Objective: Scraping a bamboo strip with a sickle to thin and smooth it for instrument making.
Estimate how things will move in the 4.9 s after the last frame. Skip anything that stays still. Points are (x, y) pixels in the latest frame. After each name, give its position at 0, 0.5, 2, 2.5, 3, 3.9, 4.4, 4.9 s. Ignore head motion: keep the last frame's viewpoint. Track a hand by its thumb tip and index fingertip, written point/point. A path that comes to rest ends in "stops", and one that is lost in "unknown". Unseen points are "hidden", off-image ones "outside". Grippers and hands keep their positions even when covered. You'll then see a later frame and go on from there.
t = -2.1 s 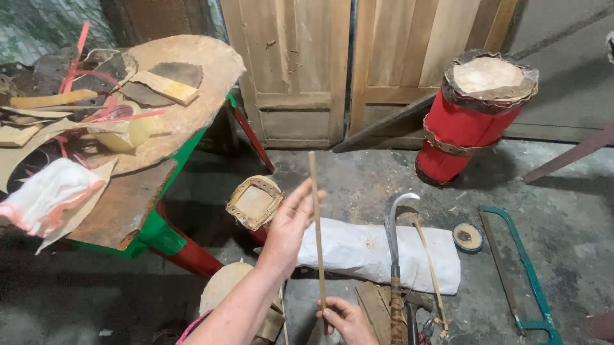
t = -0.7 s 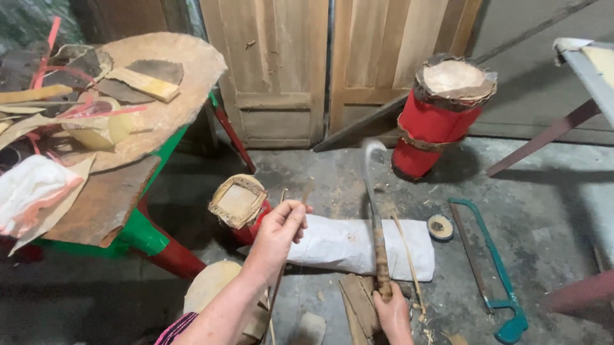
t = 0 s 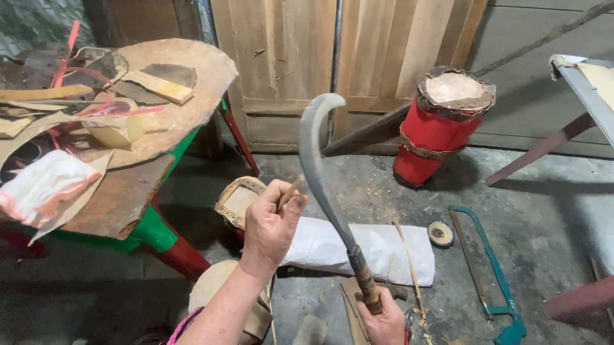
curved sickle with wooden handle: (343, 230) (342, 245) (416, 160) (403, 224) (404, 268) (405, 261) (401, 272) (417, 269)
long flat bamboo strip: (283, 201) (292, 236) (321, 242) (322, 252) (361, 286) (379, 286) (370, 289) (369, 290)
left hand: (304, 197)/(292, 211) (335, 222)/(319, 241) (342, 224)/(352, 246) (341, 234)/(347, 256) (379, 273)/(380, 293) (387, 273)/(388, 296) (379, 279)/(379, 297) (379, 293)/(382, 282)
right hand: (358, 299)/(364, 297) (346, 295)/(367, 260) (373, 146)/(353, 94) (376, 237)/(360, 197) (394, 303)/(381, 259) (399, 301)/(391, 261) (383, 300)/(379, 268) (391, 291)/(386, 266)

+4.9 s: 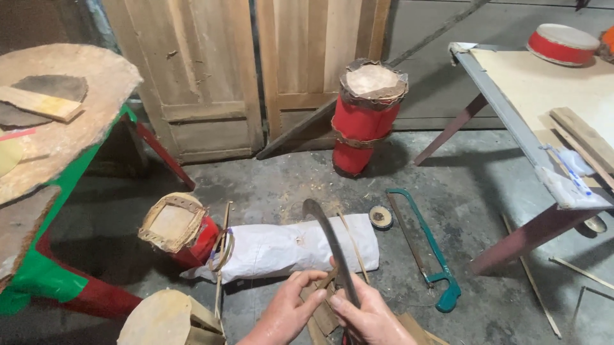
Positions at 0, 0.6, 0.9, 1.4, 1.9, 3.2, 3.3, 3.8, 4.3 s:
curved sickle with wooden handle: (342, 266) (331, 270) (326, 272) (326, 273) (331, 273) (291, 293) stops
long flat bamboo strip: (315, 289) (311, 298) (309, 308) (303, 307) (278, 296) (285, 277) stops
left hand: (324, 290)/(327, 278) (311, 314)/(313, 288) (310, 318)/(310, 293) (314, 319)/(314, 308) (287, 304)/(296, 315) (290, 290)/(286, 312) stops
right hand: (333, 288)/(329, 262) (322, 288)/(320, 262) (317, 293)/(314, 265) (318, 294)/(313, 265) (321, 292)/(325, 263) (291, 320)/(304, 279) (291, 321)/(303, 280) (289, 318)/(301, 281) (293, 322)/(301, 282)

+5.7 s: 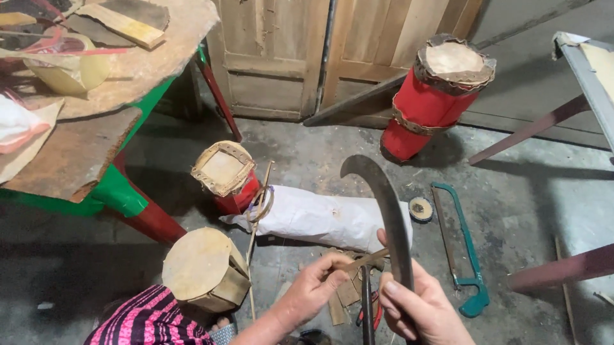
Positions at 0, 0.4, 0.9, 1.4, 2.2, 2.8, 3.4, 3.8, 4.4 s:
curved sickle with wooden handle: (398, 244) (379, 253) (388, 271) (390, 277) (376, 277) (368, 271) (375, 272) (380, 272) (385, 275)
long flat bamboo strip: (341, 270) (347, 267) (344, 260) (348, 265) (345, 266) (338, 264) (343, 269) (348, 276) (351, 279)
left hand: (345, 271)/(355, 268) (365, 261)/(363, 278) (357, 253)/(359, 271) (363, 257)/(362, 277) (357, 259)/(358, 277) (351, 258)/(351, 273) (354, 262)/(356, 283) (359, 269)/(375, 272) (364, 275)/(371, 288)
right hand: (383, 284)/(380, 234) (369, 285)/(366, 244) (378, 305)/(370, 263) (379, 308)/(367, 280) (365, 297)/(355, 271) (357, 294)/(351, 276) (361, 289)/(355, 282) (356, 293)/(377, 327) (363, 297)/(383, 329)

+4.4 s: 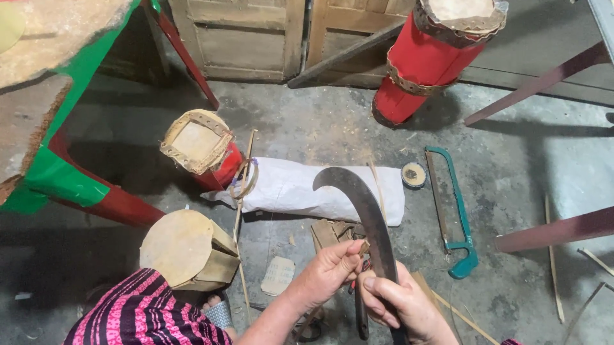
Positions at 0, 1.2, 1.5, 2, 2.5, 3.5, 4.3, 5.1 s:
curved sickle with wooden handle: (382, 254) (383, 256) (429, 242) (415, 244) (400, 242) (370, 240) (342, 254) (340, 250)
long flat bamboo strip: (345, 259) (344, 268) (338, 265) (332, 255) (331, 255) (328, 254) (319, 248) (310, 241)
left hand: (359, 254)/(366, 266) (365, 263)/(356, 280) (359, 256)/(341, 274) (351, 254)/(340, 269) (346, 251)/(336, 266) (352, 257)/(340, 243) (334, 235)/(327, 254) (315, 231)/(310, 252)
right hand: (359, 279)/(380, 310) (363, 278)/(374, 303) (403, 266)/(386, 226) (393, 266)/(380, 222) (380, 266)/(363, 227) (363, 257)/(361, 236) (337, 264)/(336, 227) (337, 265)/(335, 224)

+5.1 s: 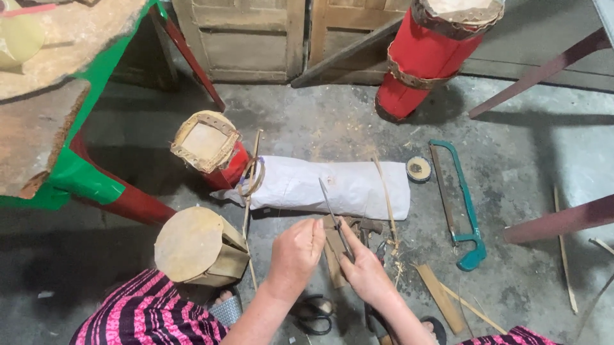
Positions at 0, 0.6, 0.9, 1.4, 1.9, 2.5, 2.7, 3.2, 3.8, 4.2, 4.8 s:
curved sickle with wooden handle: (345, 244) (343, 244) (346, 242) (368, 238) (370, 240) (371, 242) (373, 244) (373, 243) (358, 246) (337, 252) (328, 267)
long flat bamboo strip: (315, 235) (314, 235) (318, 232) (348, 230) (358, 230) (363, 234) (370, 233) (367, 228) (349, 232) (332, 233) (378, 172)
left hand: (319, 225)/(315, 246) (315, 228)/(310, 247) (311, 221)/(314, 234) (336, 233)/(334, 258) (340, 244)/(352, 248) (336, 240)/(333, 260) (334, 240)/(324, 262) (337, 237)/(330, 255) (350, 249)/(338, 216) (331, 225)/(329, 227) (252, 217)/(267, 214)
right hand: (342, 258)/(340, 219) (341, 256)/(343, 224) (338, 253)/(335, 223) (355, 255)/(340, 218) (356, 261)/(336, 243) (359, 255)/(338, 228) (359, 261)/(337, 225) (360, 256)/(345, 218) (344, 249)/(343, 261) (326, 254)/(322, 241) (324, 269)/(318, 249)

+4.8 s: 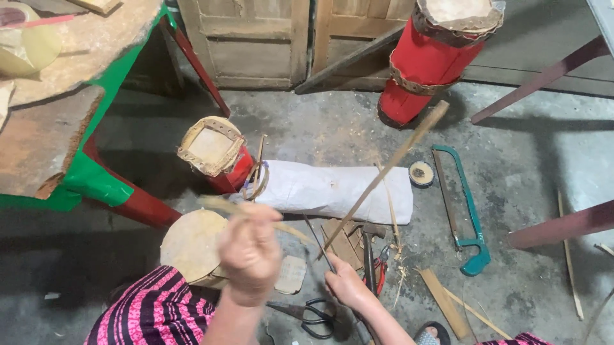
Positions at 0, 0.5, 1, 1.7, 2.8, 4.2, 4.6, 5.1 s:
curved sickle with wooden handle: (333, 270) (338, 261) (312, 281) (357, 246) hidden (349, 299) stops
long flat bamboo strip: (382, 176) (370, 166) (280, 170) (294, 214) (300, 170) (292, 175) (366, 201) (367, 217)
thin bamboo offcut: (255, 217) (274, 244) (280, 226) (288, 202) stops
left hand: (261, 218)/(275, 215) (271, 189)/(238, 160) (295, 192)/(291, 172) (293, 216)/(298, 203) (304, 177)/(302, 154) (297, 173)/(298, 158) (336, 221)/(352, 211) (315, 217)/(338, 207)
right hand: (329, 272)/(322, 252) (335, 267)/(332, 242) (308, 290)/(318, 253) (347, 232)/(344, 227) (304, 267)/(299, 259) (474, 209)/(461, 204) (388, 218)/(390, 192) (472, 205)/(455, 209)

